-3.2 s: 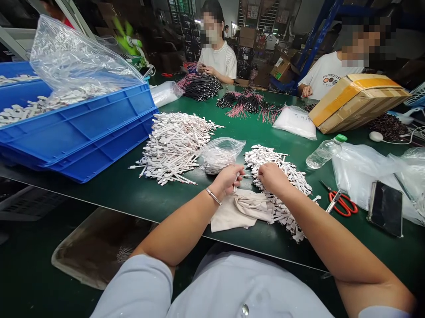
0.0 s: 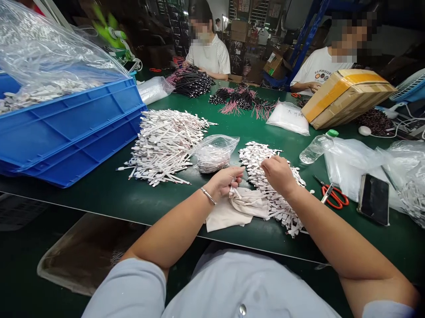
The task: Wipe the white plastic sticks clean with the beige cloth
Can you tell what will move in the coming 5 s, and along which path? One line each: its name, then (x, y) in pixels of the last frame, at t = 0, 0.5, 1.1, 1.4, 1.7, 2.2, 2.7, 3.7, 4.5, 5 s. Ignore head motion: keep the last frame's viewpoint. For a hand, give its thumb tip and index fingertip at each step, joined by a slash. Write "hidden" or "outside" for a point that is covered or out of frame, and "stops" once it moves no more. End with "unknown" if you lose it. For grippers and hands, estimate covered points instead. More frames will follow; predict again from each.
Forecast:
bunch of white plastic sticks: (234, 183) (241, 177) (242, 180) (239, 181) (238, 183) (235, 177) (241, 168) hidden hidden hidden
left hand: (247, 169)/(242, 171) (256, 175)/(255, 171) (250, 162)/(249, 171) (240, 160)/(241, 166) (235, 157)/(237, 163) (235, 153)/(235, 163) (246, 168)/(246, 162) (206, 145)/(208, 145) (222, 142)/(220, 143) (252, 155)/(254, 154)
right hand: (263, 165)/(263, 170) (273, 177)/(267, 176) (254, 184)/(255, 192) (238, 196)/(243, 195) (252, 194)/(254, 203) (239, 178)/(241, 186) (243, 180)/(244, 186) (308, 240)/(294, 229) unknown

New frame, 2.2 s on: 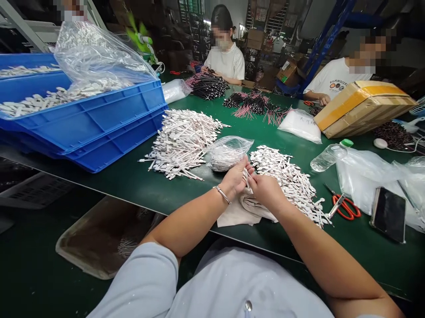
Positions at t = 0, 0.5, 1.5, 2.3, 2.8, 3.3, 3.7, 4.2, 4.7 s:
bunch of white plastic sticks: (246, 178) (253, 169) hidden hidden hidden hidden hidden hidden hidden
few white plastic sticks: hidden hidden hidden hidden hidden hidden (280, 210) (276, 218) hidden
left hand: (248, 154)/(247, 164) (259, 169)/(259, 163) (221, 145)/(222, 145) (237, 143)/(234, 144) (263, 157)/(264, 157) (272, 180)/(273, 179) (279, 216)/(280, 212) (276, 206)/(273, 212) (255, 167)/(256, 168)
right hand: (249, 178)/(251, 187) (253, 180)/(254, 186) (317, 244)/(302, 233) unknown

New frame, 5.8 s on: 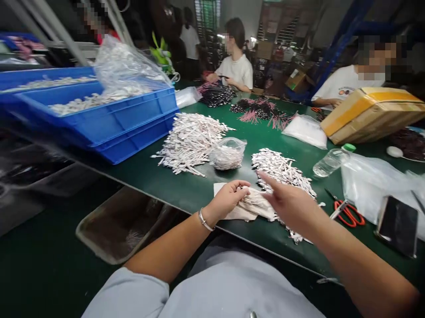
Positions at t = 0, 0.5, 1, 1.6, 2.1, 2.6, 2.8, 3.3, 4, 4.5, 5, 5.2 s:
crumpled beige cloth: (258, 203) (258, 203) (258, 203) (258, 203) (258, 203) (258, 203) (258, 203) (248, 204) (257, 198) (283, 215) (258, 242) (261, 228)
few white plastic sticks: (243, 192) (233, 196) (256, 201) (260, 207) (248, 210) (231, 200) (225, 201) (223, 200) (222, 192) (231, 200) stops
left hand: (250, 190)/(251, 187) (243, 197)/(242, 193) (266, 207)/(263, 202) (263, 203)/(258, 205) (255, 196)/(251, 202) (236, 188)/(238, 185) (231, 187)/(232, 186) (223, 204)/(225, 202) (217, 195)/(218, 195) (225, 202)/(226, 204) (258, 226)/(255, 226) (261, 217)/(254, 222)
right hand: (271, 199)/(263, 177) (329, 217)/(326, 210) outside (276, 215)/(270, 218) (304, 249)/(300, 249) (295, 232)/(290, 234) (310, 218)/(311, 221) (233, 190)/(238, 188) (256, 188)/(256, 190) (291, 201)/(292, 202) (272, 236)/(263, 228) (270, 228)/(263, 227)

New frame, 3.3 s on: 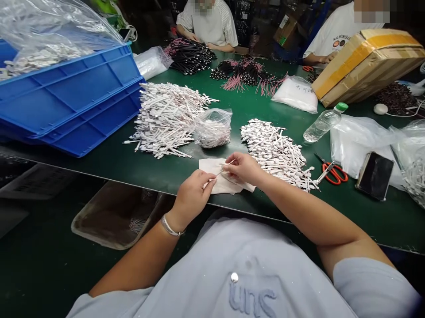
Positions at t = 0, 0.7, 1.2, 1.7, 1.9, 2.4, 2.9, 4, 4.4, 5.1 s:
crumpled beige cloth: (240, 178) (249, 171) (276, 184) (252, 213) (254, 200) (283, 202) (365, 109) (351, 110) (259, 146) (227, 179)
few white plastic sticks: (214, 178) (212, 170) (223, 177) (221, 179) (221, 179) (221, 179) (221, 179) (219, 179) stops
left hand: (215, 181)/(217, 179) (208, 173)/(208, 173) (216, 179)/(218, 181) (251, 198)/(248, 198) (254, 189)/(247, 195) (281, 189)/(275, 193) (181, 171)/(181, 172) (207, 180)/(209, 179) (214, 182)/(216, 181) (216, 181)/(217, 184)
right hand: (223, 166)/(228, 164) (247, 161)/(248, 163) (283, 169)/(284, 170) (266, 206)/(257, 199) (263, 199)/(257, 198) (300, 179)/(280, 181) (350, 107)/(357, 109) (334, 114)/(348, 108) (268, 148)/(259, 147) (235, 180)/(227, 180)

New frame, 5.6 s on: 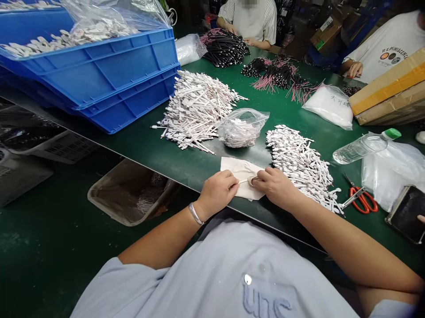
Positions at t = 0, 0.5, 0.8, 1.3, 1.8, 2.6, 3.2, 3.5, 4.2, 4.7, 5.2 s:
crumpled beige cloth: (254, 181) (247, 186) (251, 184) (256, 181) (243, 184) (252, 183) (247, 184) (241, 185) (271, 180) (255, 191) (375, 228)
right hand: (259, 184)/(250, 184) (254, 190)/(245, 188) (377, 208)/(375, 209) (265, 193)/(252, 184) (255, 193)/(245, 187) (256, 191)/(248, 186) (256, 191)/(246, 187) (255, 192)/(246, 189) (275, 187)/(267, 180) (263, 200)/(252, 193) (360, 220)/(364, 226)

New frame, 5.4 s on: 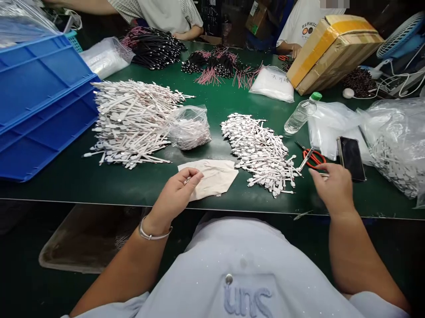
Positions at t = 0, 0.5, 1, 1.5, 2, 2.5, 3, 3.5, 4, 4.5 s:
crumpled beige cloth: (323, 175) (333, 188) (333, 188) (333, 188) (333, 188) (333, 188) (333, 188) (333, 188) hidden hidden
few white plastic sticks: (189, 180) (205, 194) (217, 173) (219, 179) (219, 183) (219, 185) (218, 189) (213, 184) (202, 166) hidden
single white plastic stick: hidden hidden (244, 164) (244, 175) (240, 181) (242, 186) (240, 190) (228, 184) (205, 161) hidden
left hand: (203, 175)/(202, 179) (212, 174)/(206, 179) (233, 168)/(230, 159) (239, 177)/(237, 174) (236, 175)/(233, 180) (238, 186)/(237, 181) (237, 187)/(235, 185) (230, 181)/(231, 180) (197, 150)/(197, 155) (187, 152)/(188, 154)
right hand: (307, 170)/(310, 170) (250, 164)/(252, 164) (248, 161)/(251, 163) (253, 177)/(250, 176) (249, 180)/(250, 186) (254, 191)/(250, 186) (249, 194)/(248, 193) (227, 184)/(232, 192) (207, 167)/(215, 174) (201, 171)/(205, 178)

